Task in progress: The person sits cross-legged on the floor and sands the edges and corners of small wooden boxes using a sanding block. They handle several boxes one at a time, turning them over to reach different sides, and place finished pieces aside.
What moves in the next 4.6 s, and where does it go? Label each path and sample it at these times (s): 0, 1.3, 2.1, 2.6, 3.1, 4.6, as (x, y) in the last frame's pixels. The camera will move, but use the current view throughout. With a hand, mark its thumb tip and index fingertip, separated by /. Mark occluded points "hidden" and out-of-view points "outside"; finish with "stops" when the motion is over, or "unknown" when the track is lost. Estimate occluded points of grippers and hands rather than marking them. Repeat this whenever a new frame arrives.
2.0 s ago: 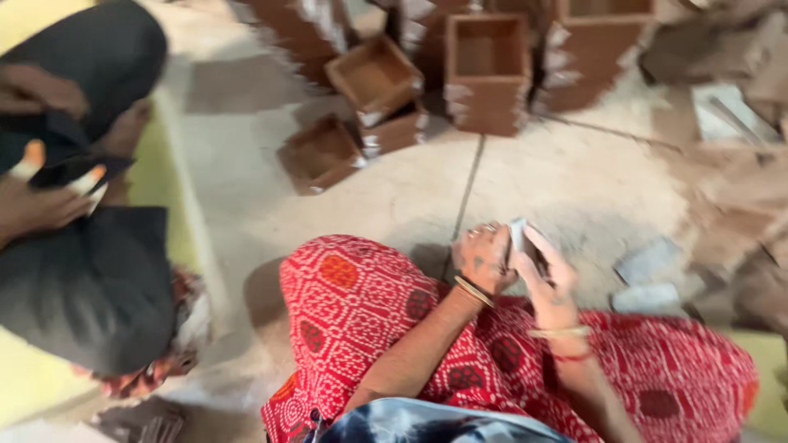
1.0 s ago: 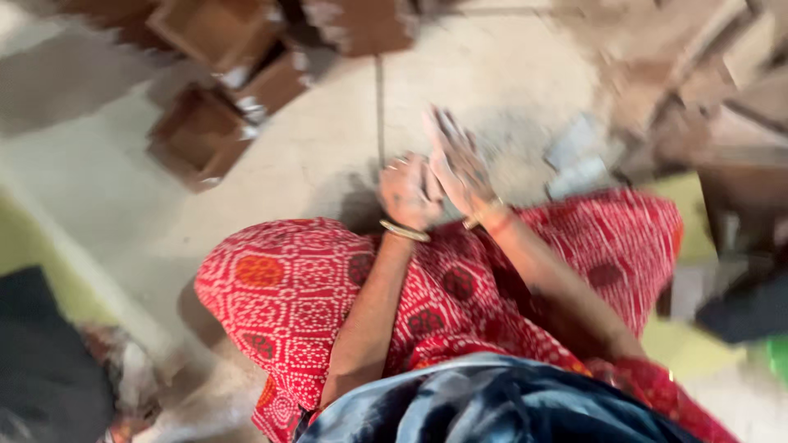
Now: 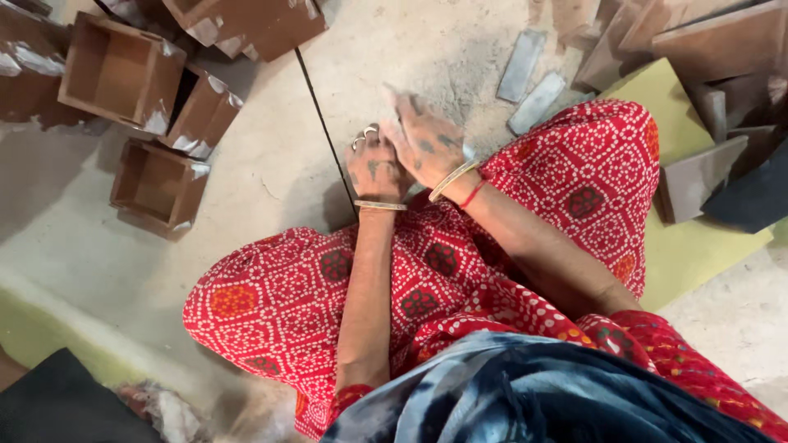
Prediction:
shallow square wooden box with pale edges: (394, 141) (390, 124) (378, 101) (375, 103) (383, 111) (366, 106)
left hand: (407, 151)/(390, 129) (370, 132)/(359, 105) (373, 102)/(366, 60) (406, 108)/(396, 78) (400, 101)/(387, 81) (326, 81)/(305, 94)
right hand: (384, 121)/(388, 84) (408, 105)/(403, 63) (386, 129)/(375, 91) (378, 123)/(351, 94) (388, 127)/(365, 88) (444, 136)/(443, 111)

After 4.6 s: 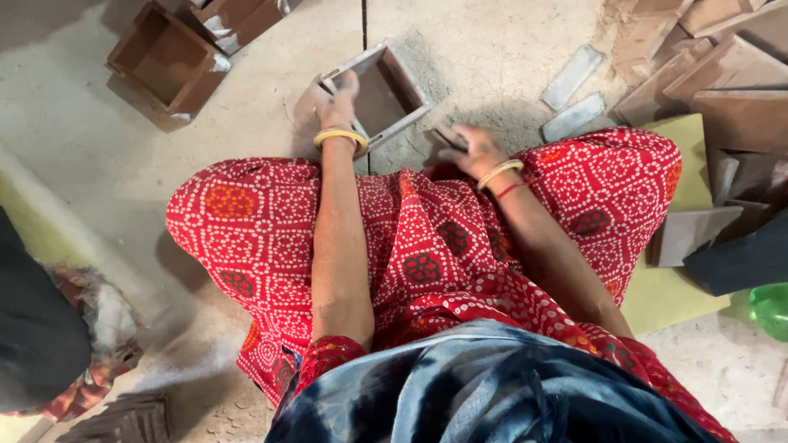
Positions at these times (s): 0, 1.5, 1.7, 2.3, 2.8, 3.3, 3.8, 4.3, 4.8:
shallow square wooden box with pale edges: (377, 96) (407, 87) (405, 85) (410, 80) (405, 82) (404, 77) stops
sandpaper-wrapped sanding block: (448, 139) (481, 116) (473, 114) (462, 86) (452, 75) (468, 98) (443, 37) (434, 15) (465, 100)
left hand: (348, 60)/(323, 65) (392, 74)/(361, 78) (378, 57)/(345, 37) (378, 55)/(365, 44) (372, 55)/(360, 48) (371, 50)/(356, 42) (373, 48)/(361, 42) (373, 48)/(361, 41) (368, 45)/(358, 41)
right hand: (439, 148)/(445, 124) (472, 104)/(476, 98) (464, 104)/(465, 99) (453, 77)/(457, 79) (440, 65)/(449, 69) (459, 93)/(462, 95) (430, 29)/(440, 32) outside/(431, 4) (456, 96)/(468, 99)

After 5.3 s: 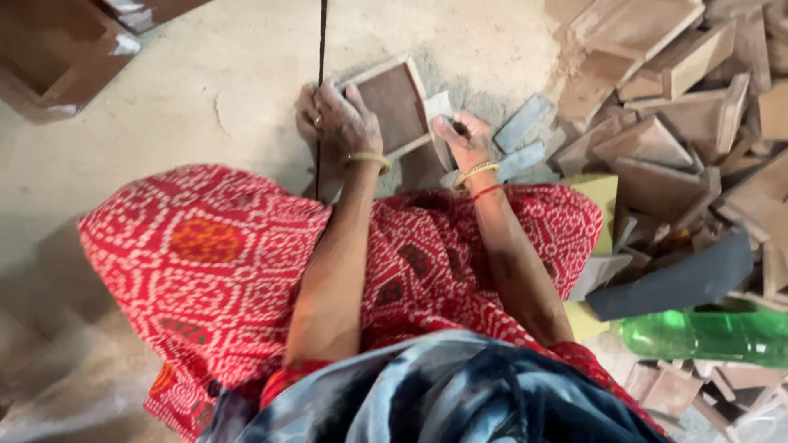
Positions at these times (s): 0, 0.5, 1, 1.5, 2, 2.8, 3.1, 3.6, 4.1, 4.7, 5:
sandpaper-wrapped sanding block: (443, 129) (424, 91) (447, 150) (434, 110) (429, 121) (433, 154) (428, 146) (431, 134) (429, 111) (415, 56) (455, 157)
left hand: (350, 87)/(334, 80) (351, 88)/(334, 79) (349, 86)/(339, 77) (348, 88)/(338, 78) (346, 88)/(336, 77) (357, 101)/(321, 75) (347, 99)/(325, 75) (353, 96)/(338, 77) (356, 93)/(342, 72) (360, 93)/(345, 71) (363, 89)/(350, 67)
right hand: (438, 123)/(443, 127) (412, 79)/(432, 88) (440, 143)/(446, 139) (427, 102)/(438, 110) (415, 113)/(431, 123) (428, 145)/(434, 146) (423, 139)/(433, 139) (426, 123)/(434, 134) (423, 98)/(432, 102) (405, 41)/(426, 55) (451, 148)/(467, 157)

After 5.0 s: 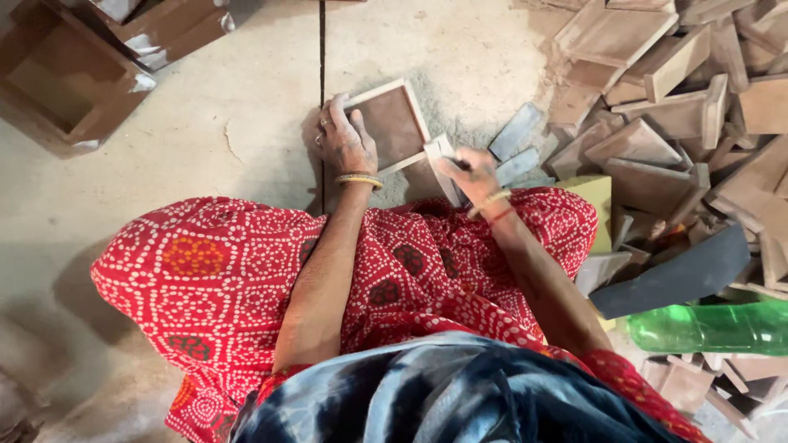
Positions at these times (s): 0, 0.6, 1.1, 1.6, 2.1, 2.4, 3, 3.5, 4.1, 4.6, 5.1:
shallow square wooden box with pale edges: (385, 129) (388, 130) (386, 133) (393, 144) (389, 141) (388, 141) (391, 139) (393, 136) (394, 140) (393, 137) (367, 118)
sandpaper-wrapped sanding block: (446, 169) (405, 74) (436, 191) (439, 176) (424, 127) (429, 150) (418, 91) (455, 177) (427, 106) (430, 127) (439, 177)
left hand: (357, 111)/(343, 93) (356, 114)/(343, 97) (359, 96)/(335, 91) (366, 125)/(343, 101) (362, 115)/(346, 101) (362, 115)/(347, 102) (363, 114)/(348, 103) (364, 113)/(347, 101) (365, 115)/(350, 102) (365, 108)/(348, 95) (339, 131)/(323, 132)
right hand: (441, 161)/(457, 168) (391, 55)/(411, 70) (431, 176)/(444, 184) (435, 166)/(444, 179) (420, 119)/(430, 128) (423, 142)/(435, 149) (407, 78)/(426, 93) (449, 169)/(467, 182) (420, 97)/(427, 101) (422, 116)/(428, 118) (434, 166)/(446, 175)

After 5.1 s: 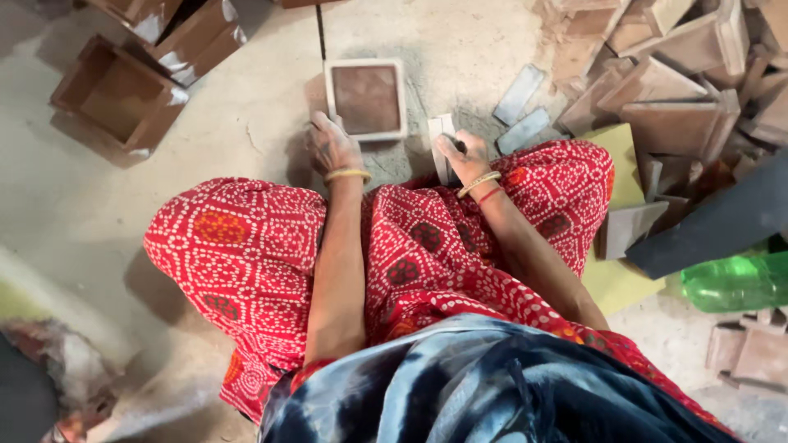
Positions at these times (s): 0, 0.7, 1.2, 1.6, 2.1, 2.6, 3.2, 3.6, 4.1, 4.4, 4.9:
shallow square wooden box with pale edges: (366, 100) (389, 124) (393, 117) (391, 118) (391, 116) (392, 113) stops
sandpaper-wrapped sanding block: (445, 148) (440, 150) (427, 109) (422, 92) (411, 69) (464, 149) (412, 63) (411, 66) (413, 67) (457, 158) (429, 103)
left hand: (341, 116)/(328, 119) (364, 98)/(351, 79) (361, 104)/(347, 89) (360, 103)/(346, 88) (361, 102)/(346, 88) (364, 98)/(348, 85) (362, 97)/(346, 83) (362, 98)/(348, 84) (361, 98)/(345, 85) (360, 96)/(342, 84) (356, 101)/(344, 92)
right hand: (436, 136)/(452, 145) (431, 142)/(443, 153) (421, 100)/(427, 104) (412, 82)/(423, 91) (399, 58)/(419, 70) (457, 141)/(477, 150) (403, 60)/(423, 70) (399, 55)/(423, 65) (400, 59)/(411, 63) (448, 152)/(465, 156) (421, 96)/(427, 100)

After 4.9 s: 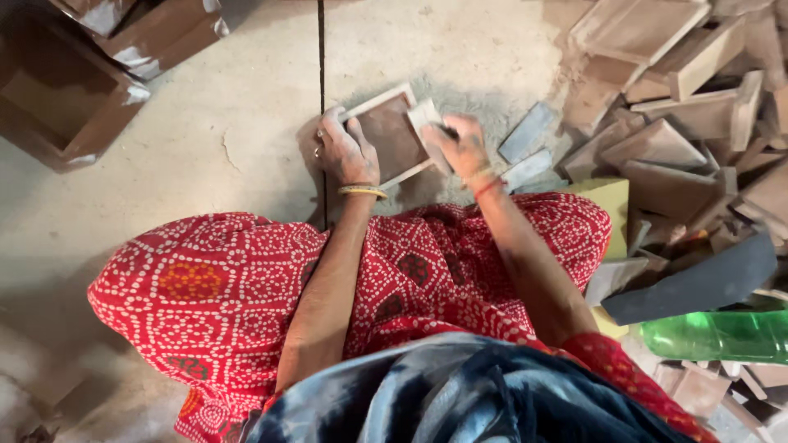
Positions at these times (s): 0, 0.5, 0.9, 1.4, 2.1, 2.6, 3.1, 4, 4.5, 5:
shallow square wooden box with pale edges: (388, 135) (391, 136) (391, 130) (390, 140) (392, 138) (373, 154) (384, 148) stops
sandpaper-wrapped sanding block: (432, 135) (445, 138) (466, 173) (438, 169) (440, 187) (424, 184) (422, 169) (435, 135) (457, 146) (444, 160)
left hand: (352, 121)/(339, 109) (353, 104)/(341, 93) (346, 121)/(334, 120) (367, 112)/(339, 89) (371, 110)/(345, 90) (369, 122)/(329, 98) (390, 118)/(351, 95) (398, 118)/(356, 95) (400, 120)/(356, 96) (393, 122)/(354, 97)
right hand: (425, 129)/(430, 131) (434, 132)/(445, 133) (462, 166)/(463, 164) (432, 163)/(436, 163) (431, 179)/(433, 175) (422, 180)/(428, 180) (422, 162)/(431, 157) (424, 122)/(431, 120) (438, 146)/(446, 136) (419, 160)/(426, 156)

